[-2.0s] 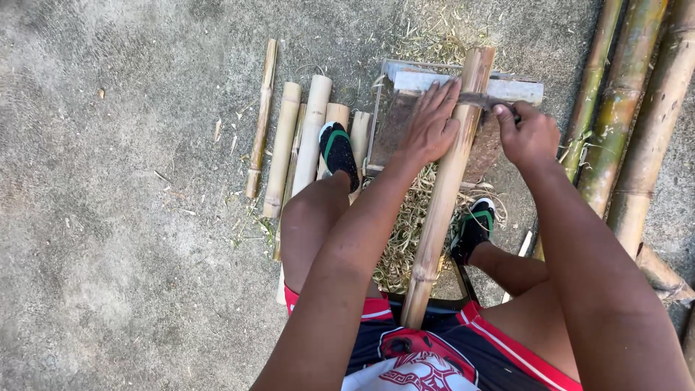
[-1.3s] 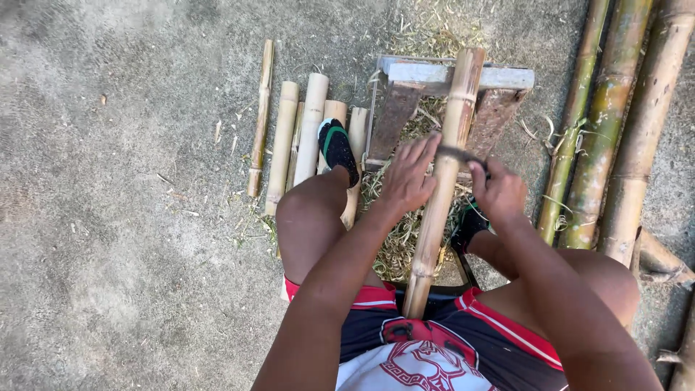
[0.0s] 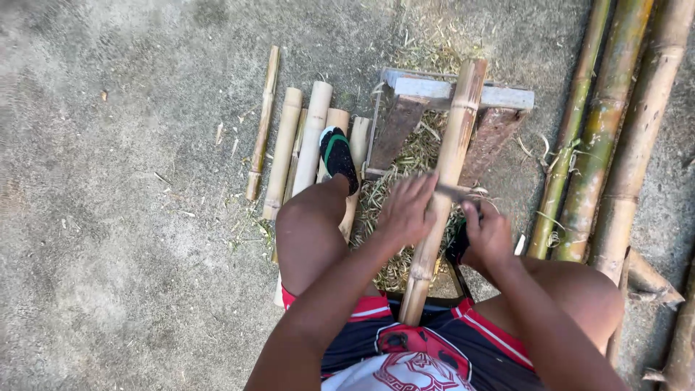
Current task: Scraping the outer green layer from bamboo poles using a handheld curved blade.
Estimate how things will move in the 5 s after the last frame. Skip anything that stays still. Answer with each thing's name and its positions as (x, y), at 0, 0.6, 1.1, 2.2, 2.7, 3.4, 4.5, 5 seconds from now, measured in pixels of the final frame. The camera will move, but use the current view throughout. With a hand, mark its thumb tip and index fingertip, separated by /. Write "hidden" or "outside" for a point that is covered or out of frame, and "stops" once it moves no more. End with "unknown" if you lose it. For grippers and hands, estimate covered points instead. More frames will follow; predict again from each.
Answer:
curved metal blade: (451, 192) (463, 92) (467, 89) (468, 72) (465, 118) (449, 155) (461, 104) (469, 68)
left hand: (431, 209)/(432, 169) (446, 106)/(446, 65) (445, 108)/(452, 64) (443, 95)/(450, 51) (442, 141)/(447, 93) (432, 180)/(426, 135) (440, 125)/(443, 81) (441, 96)/(452, 50)
right hand: (466, 205)/(472, 209) (481, 99)/(485, 116) (485, 103)/(485, 112) (486, 82)/(493, 97) (479, 127)/(487, 135) (470, 165)/(476, 166) (475, 112)/(483, 123) (487, 76)/(500, 90)

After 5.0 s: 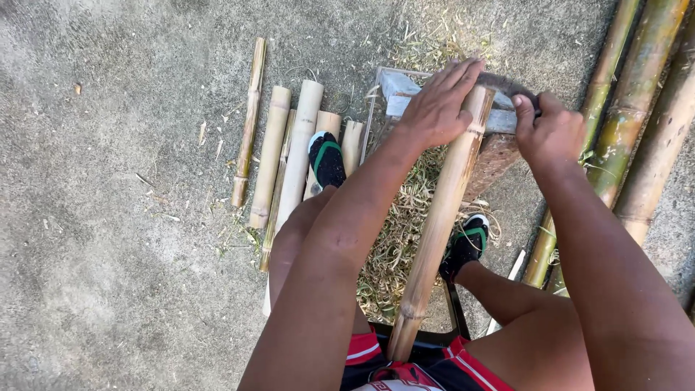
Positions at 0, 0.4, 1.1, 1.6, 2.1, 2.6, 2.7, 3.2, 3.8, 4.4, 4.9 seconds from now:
curved metal blade: (497, 83) (483, 156) (469, 179) (463, 122) (502, 81) (479, 155) (474, 168) (458, 203) (491, 115) (484, 178) (460, 201)
scraped tan bamboo pole: (440, 222) (440, 222) (441, 240) (446, 242) stops
left hand: (461, 113)/(477, 59) (460, 186)/(467, 129) (457, 230)/(428, 184) (472, 240)/(445, 221) (478, 94)/(477, 61) (457, 182)/(458, 133) (456, 188)/(453, 146) (438, 232)/(430, 185) (458, 142)/(467, 94) (452, 210)/(465, 158) (439, 234)/(433, 181)
right hand: (519, 95)/(533, 110) (499, 174)/(503, 189) (502, 209)/(502, 227) (501, 144)/(506, 162) (524, 101)/(535, 113) (497, 172)/(505, 187) (494, 187)/(498, 201) (486, 218)/(489, 219) (516, 127)/(528, 144) (503, 200)/(508, 209) (485, 216)/(492, 225)

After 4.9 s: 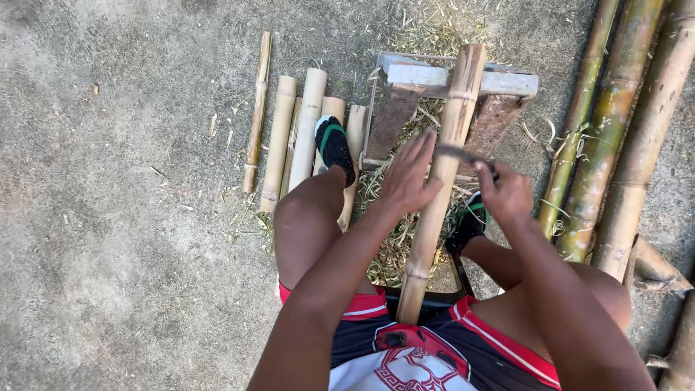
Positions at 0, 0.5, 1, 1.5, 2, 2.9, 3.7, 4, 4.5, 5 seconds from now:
curved metal blade: (454, 151) (467, 104) (443, 210) (471, 95) (453, 167) (458, 108) (458, 140) (465, 106) (450, 191) (453, 135)
left hand: (435, 182)/(428, 131) (441, 140)/(445, 83) (426, 237)/(421, 187) (451, 121)/(449, 72) (423, 196)/(431, 146) (427, 142)/(430, 91) (443, 160)/(431, 123) (446, 134)/(439, 87) (424, 216)/(421, 172) (430, 136)/(428, 127)
right hand: (478, 164)/(486, 175) (489, 115)/(501, 125) (467, 221)/(474, 223) (494, 108)/(505, 119) (475, 181)/(487, 189) (479, 116)/(499, 125) (481, 150)/(492, 161) (486, 118)/(502, 126) (468, 204)/(480, 213) (474, 146)/(484, 156)

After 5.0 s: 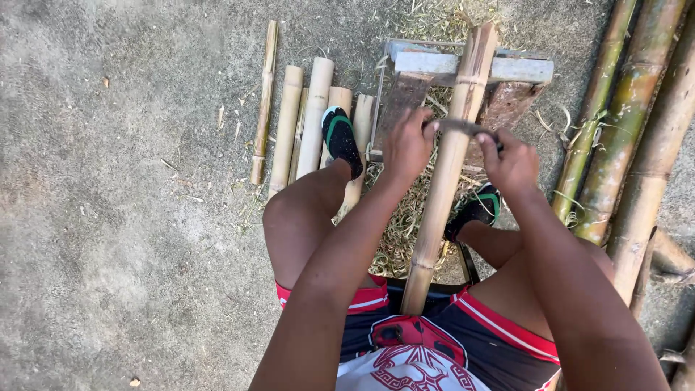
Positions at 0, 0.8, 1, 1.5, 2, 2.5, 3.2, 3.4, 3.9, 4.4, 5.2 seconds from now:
curved metal blade: (458, 126) (453, 170) (440, 213) (466, 83) (462, 105) (441, 186) (459, 110) (452, 161) (458, 129) (462, 111) (459, 87)
left hand: (434, 126)/(432, 117) (428, 166)/(424, 169) (417, 213)/(413, 212) (441, 80)/(436, 83) (441, 98)/(434, 99) (417, 182)/(413, 182) (434, 103)/(432, 103) (422, 152)/(421, 157) (430, 124)/(431, 121) (432, 106)/(431, 110) (431, 78)/(429, 77)
right hand: (480, 137)/(490, 147) (476, 182)/(489, 192) (463, 224)/(472, 224) (487, 96)/(495, 108) (482, 120)/(491, 135) (465, 196)/(473, 200) (479, 122)/(489, 133) (474, 173)/(479, 175) (481, 141)/(484, 152) (484, 123)/(495, 135) (476, 99)/(485, 111)

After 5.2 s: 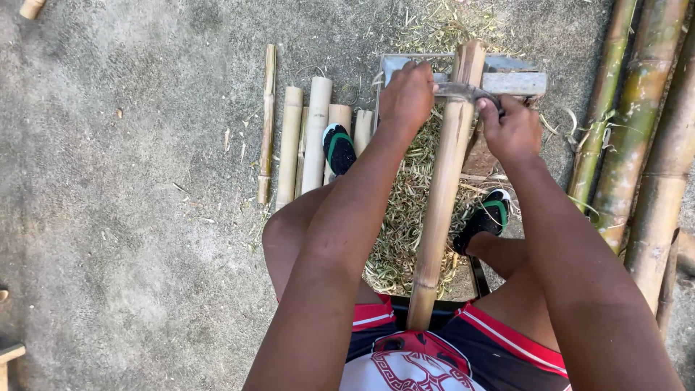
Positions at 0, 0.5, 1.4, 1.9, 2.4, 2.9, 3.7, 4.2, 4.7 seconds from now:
curved metal blade: (460, 90) (453, 180) (459, 143) (462, 115) (457, 149) (466, 118) (443, 231) (462, 90) (466, 54)
left hand: (429, 83)/(427, 81) (423, 168)/(419, 168) (426, 134)/(428, 139) (430, 109)/(433, 106) (425, 142)/(427, 145) (442, 116)/(439, 110) (409, 230)/(416, 228) (427, 96)/(434, 89) (435, 56)/(434, 55)
right hand: (481, 102)/(492, 113) (475, 194)/(476, 197) (483, 153)/(484, 160) (483, 129)/(485, 141) (479, 163)/(480, 168) (484, 132)/(487, 141) (466, 236)/(467, 236) (491, 99)/(502, 115) (492, 66)/(504, 81)

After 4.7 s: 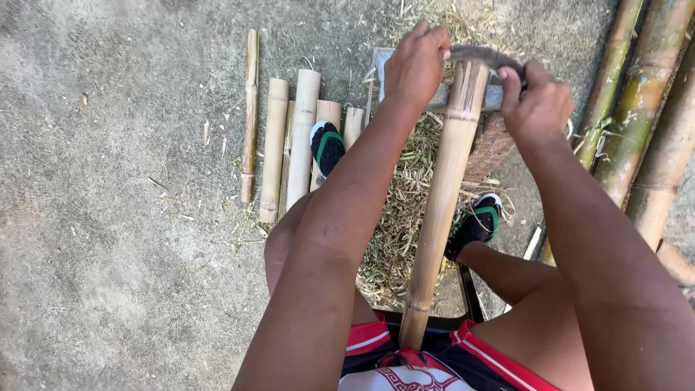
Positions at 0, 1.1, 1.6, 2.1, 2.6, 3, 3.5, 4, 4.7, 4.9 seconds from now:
curved metal blade: (478, 54) (473, 55) (470, 74) (464, 108) (470, 58) (469, 88) (466, 115) (479, 54) (464, 122) (458, 161)
left hand: (444, 55)/(443, 55) (433, 53)/(437, 54) (432, 71)/(431, 71) (431, 107)/(430, 104) (437, 61)/(431, 62) (433, 84)/(433, 87) (439, 111)/(435, 112) (455, 39)/(457, 25) (441, 116)/(437, 110) (431, 156)/(426, 156)
right hand: (505, 69)/(516, 85) (496, 70)/(510, 80) (497, 90)/(508, 101) (490, 124)/(496, 130) (495, 72)/(515, 86) (498, 97)/(516, 106) (491, 132)/(500, 142) (496, 77)/(503, 96) (489, 137)/(500, 146) (483, 172)/(491, 181)

